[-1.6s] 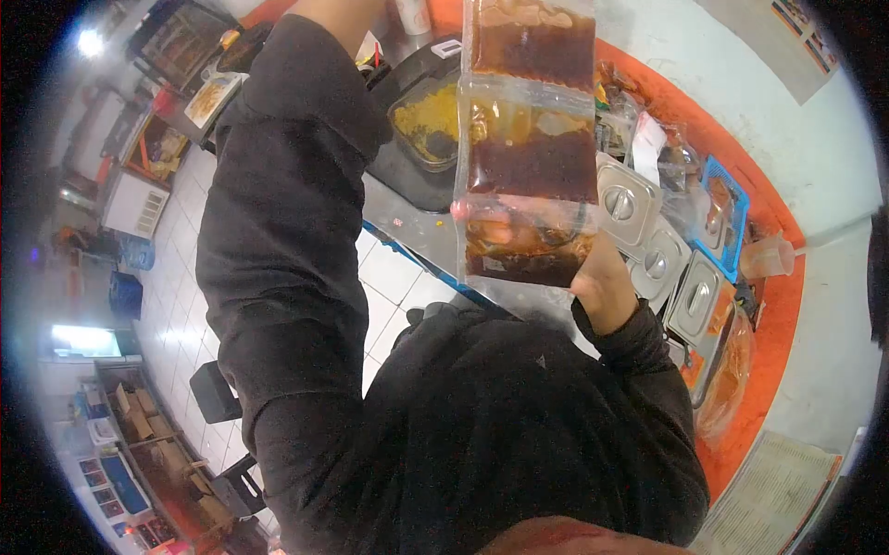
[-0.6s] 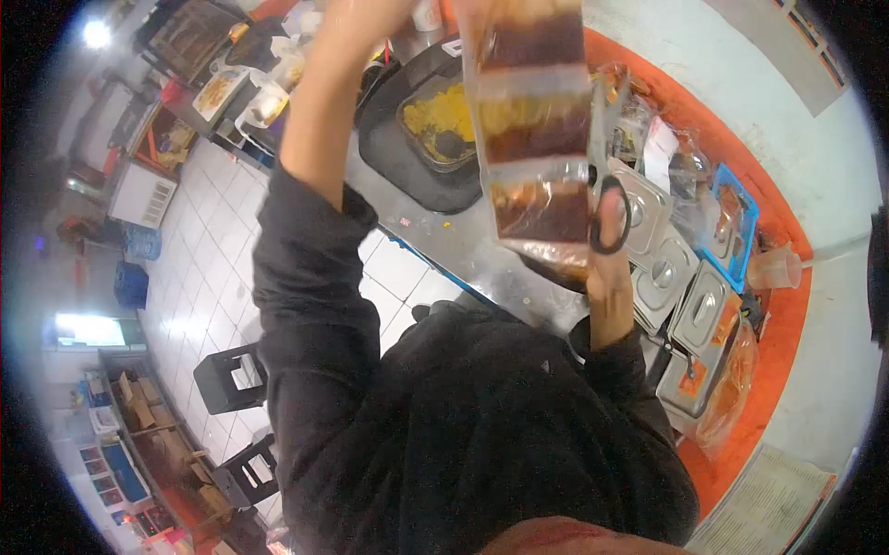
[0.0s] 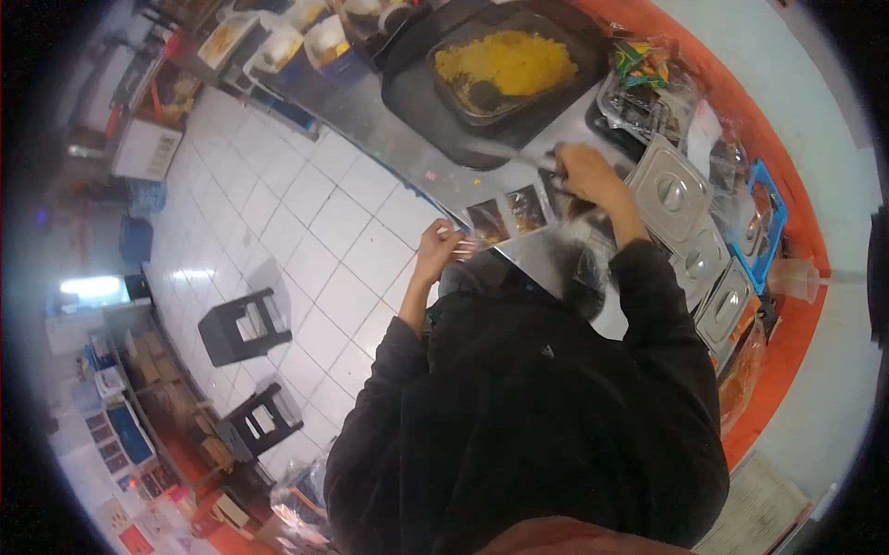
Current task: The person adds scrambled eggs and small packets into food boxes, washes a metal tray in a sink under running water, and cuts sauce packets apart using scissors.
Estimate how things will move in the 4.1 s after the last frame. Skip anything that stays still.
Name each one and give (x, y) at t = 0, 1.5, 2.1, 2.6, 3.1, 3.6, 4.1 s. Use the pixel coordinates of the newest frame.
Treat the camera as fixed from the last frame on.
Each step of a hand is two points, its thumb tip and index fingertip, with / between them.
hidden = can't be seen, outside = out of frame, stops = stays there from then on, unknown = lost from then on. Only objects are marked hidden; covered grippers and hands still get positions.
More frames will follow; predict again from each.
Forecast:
black-handled scissors: (535, 161) (537, 264) (527, 260) (513, 253) (493, 231) (441, 184) (514, 183)
strip of brown sauce packets: (508, 216) (531, 201) (530, 210) (527, 209) (538, 195) stops
brown sauce packet: hidden (484, 240) (483, 251) (481, 249) (410, 193) (355, 103) (320, 47)
left hand: (460, 231)/(457, 229) (501, 247)/(500, 247) (503, 257)/(504, 256) (498, 259)/(500, 261) (411, 201)/(410, 196) (312, 36)/(304, 34) (371, 94)/(372, 103)
right hand: (558, 192)/(555, 172) (542, 273)/(553, 288) (529, 271)/(543, 284) (514, 267)/(528, 276) (498, 252)/(503, 246) (430, 200)/(440, 206) (498, 199)/(505, 213)

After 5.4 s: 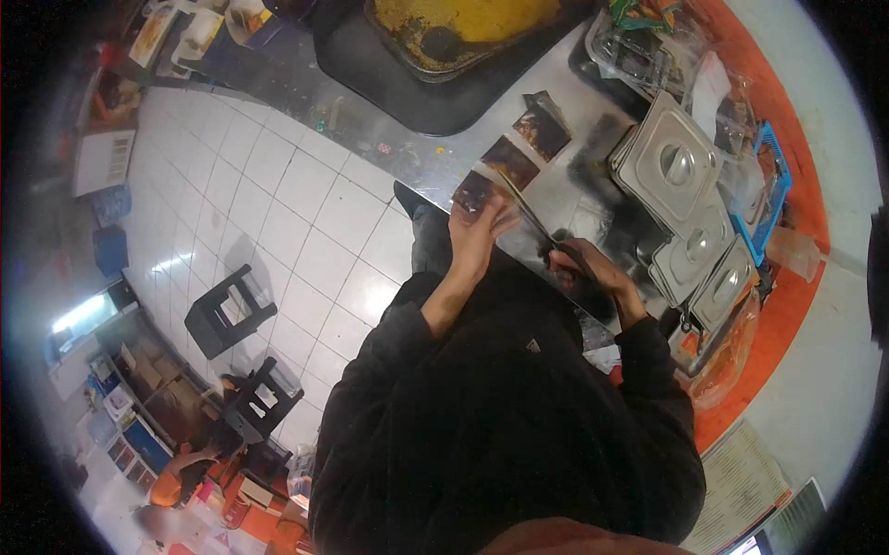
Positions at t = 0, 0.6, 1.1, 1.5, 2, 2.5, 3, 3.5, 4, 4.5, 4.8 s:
black-handled scissors: (547, 237) (541, 230) (521, 217) (513, 215) (514, 221) (421, 178) (495, 233) (581, 260) (550, 247) (537, 243) (535, 243)
strip of brown sauce packets: (510, 162) (506, 166) (508, 169) (517, 160) (523, 157) (523, 157) (523, 157) (528, 159) (503, 186) (495, 191) (496, 197)
brown sauce packet: (474, 193) (470, 193) (469, 198) (469, 204) (312, 133) hidden hidden hidden hidden hidden hidden
brown sauce packet: hidden hidden hidden hidden (506, 175) (506, 175) (506, 175) (516, 182) (488, 204) (474, 205) (479, 212)
left hand: (497, 201)/(490, 191) (496, 209)/(476, 186) (497, 212)/(478, 186) (494, 223)/(476, 191) (317, 140)/(309, 130) (183, 39)/(176, 49) (244, 79)/(251, 81) (510, 166)/(496, 151) (494, 201)/(488, 183) (488, 212)/(475, 189) (494, 219)/(483, 197)
right hand: (552, 256)/(559, 271) (545, 247)/(555, 261) (523, 242)/(533, 250) (514, 236)/(525, 245) (507, 244)/(512, 239) (408, 213)/(422, 210) (473, 267)/(485, 267) (578, 275)/(585, 293) (555, 269)/(562, 281) (541, 263)/(550, 277) (536, 265)/(545, 276)

